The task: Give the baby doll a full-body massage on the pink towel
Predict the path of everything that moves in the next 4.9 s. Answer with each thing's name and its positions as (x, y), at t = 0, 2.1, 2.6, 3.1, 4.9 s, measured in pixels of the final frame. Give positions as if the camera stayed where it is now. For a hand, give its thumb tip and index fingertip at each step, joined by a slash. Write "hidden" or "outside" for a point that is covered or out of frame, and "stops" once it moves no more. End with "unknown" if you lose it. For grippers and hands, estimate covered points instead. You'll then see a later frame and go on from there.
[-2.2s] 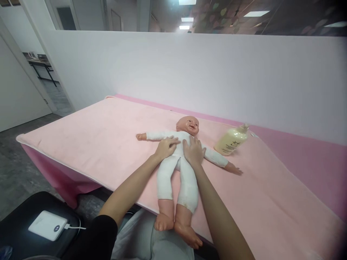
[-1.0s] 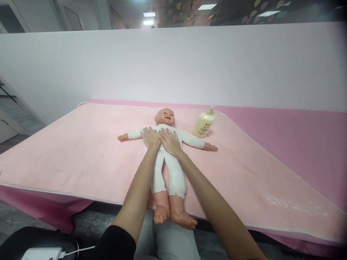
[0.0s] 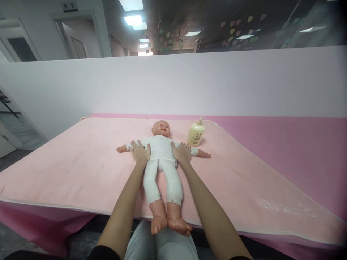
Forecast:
left hand: (148, 145)/(138, 141) (141, 145)/(143, 144) (134, 142)/(137, 140) (145, 142)/(137, 132) (148, 146)/(149, 139)
right hand: (174, 143)/(183, 143) (188, 144)/(188, 143) (194, 144)/(191, 142) (179, 143)/(182, 138) (177, 148)/(169, 139)

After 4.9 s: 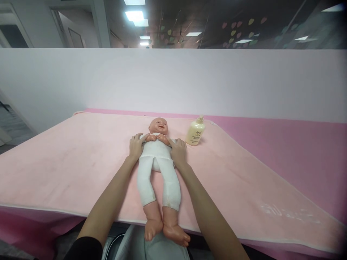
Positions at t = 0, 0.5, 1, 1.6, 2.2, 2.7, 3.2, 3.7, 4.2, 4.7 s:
left hand: (143, 143)/(145, 136) (133, 138)/(123, 133) unknown
right hand: (174, 146)/(167, 137) (179, 140)/(187, 134) (184, 142)/(196, 136) (174, 147)/(167, 137) (195, 143)/(207, 146) (180, 142)/(188, 131) (171, 145)/(163, 137) (171, 146)/(162, 138) (196, 142)/(210, 144) (173, 146)/(167, 134)

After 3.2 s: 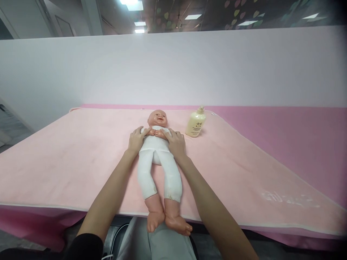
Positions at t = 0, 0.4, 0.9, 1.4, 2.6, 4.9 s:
right hand: (171, 138)/(162, 130) (170, 139)/(161, 131) (196, 133)/(210, 135) (173, 138)/(166, 127) (190, 136)/(207, 136) (176, 138)/(179, 123)

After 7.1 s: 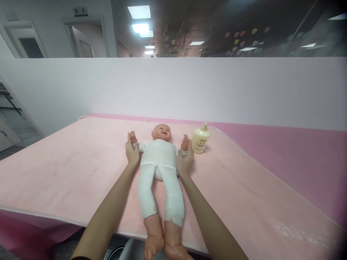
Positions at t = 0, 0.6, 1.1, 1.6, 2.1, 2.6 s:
left hand: (138, 145)/(131, 133) (140, 147)/(140, 134) (136, 144)/(125, 134) (145, 148)/(153, 142) (135, 145)/(124, 135) (137, 145)/(122, 137)
right hand: (182, 152)/(190, 141) (179, 153)/(186, 140) (185, 151)/(200, 144) (176, 157)/(168, 144) (185, 151)/(203, 150) (185, 151)/(205, 150)

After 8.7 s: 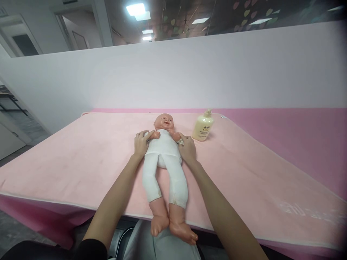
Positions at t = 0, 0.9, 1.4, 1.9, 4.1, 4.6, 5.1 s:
left hand: (145, 139)/(153, 131) (145, 140)/(153, 132) (133, 135)/(131, 134) (139, 134)/(138, 133) (145, 142)/(145, 137) (145, 141)/(144, 138) unknown
right hand: (181, 143)/(178, 133) (182, 144)/(177, 133) (198, 139)/(207, 140) (188, 138)/(190, 137) (182, 141)/(184, 134) stops

